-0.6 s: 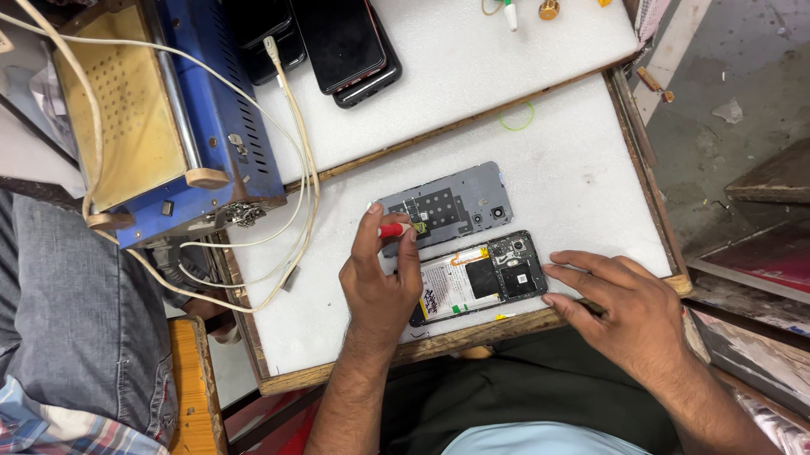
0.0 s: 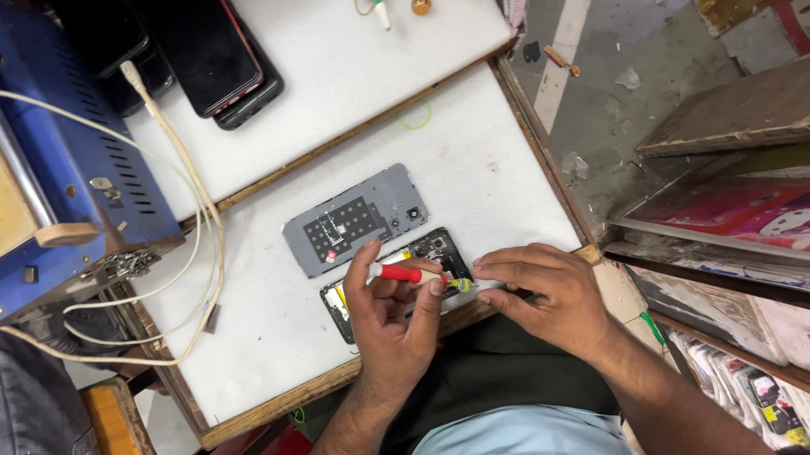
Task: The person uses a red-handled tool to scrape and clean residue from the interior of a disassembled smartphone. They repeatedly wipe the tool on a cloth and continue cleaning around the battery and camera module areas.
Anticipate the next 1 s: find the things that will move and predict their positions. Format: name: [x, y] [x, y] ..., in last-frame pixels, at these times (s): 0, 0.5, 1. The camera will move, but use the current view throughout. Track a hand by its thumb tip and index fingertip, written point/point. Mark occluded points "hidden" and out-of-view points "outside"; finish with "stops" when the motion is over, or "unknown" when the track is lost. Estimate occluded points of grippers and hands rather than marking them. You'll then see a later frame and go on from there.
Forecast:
red-handled screwdriver tool: [411, 276] [462, 299] [447, 299]
left hand: [434, 284]/[382, 243] [475, 298]/[442, 289] [463, 293]/[431, 289]
right hand: [484, 298]/[483, 272] [489, 290]/[492, 280] [484, 298]/[475, 257]

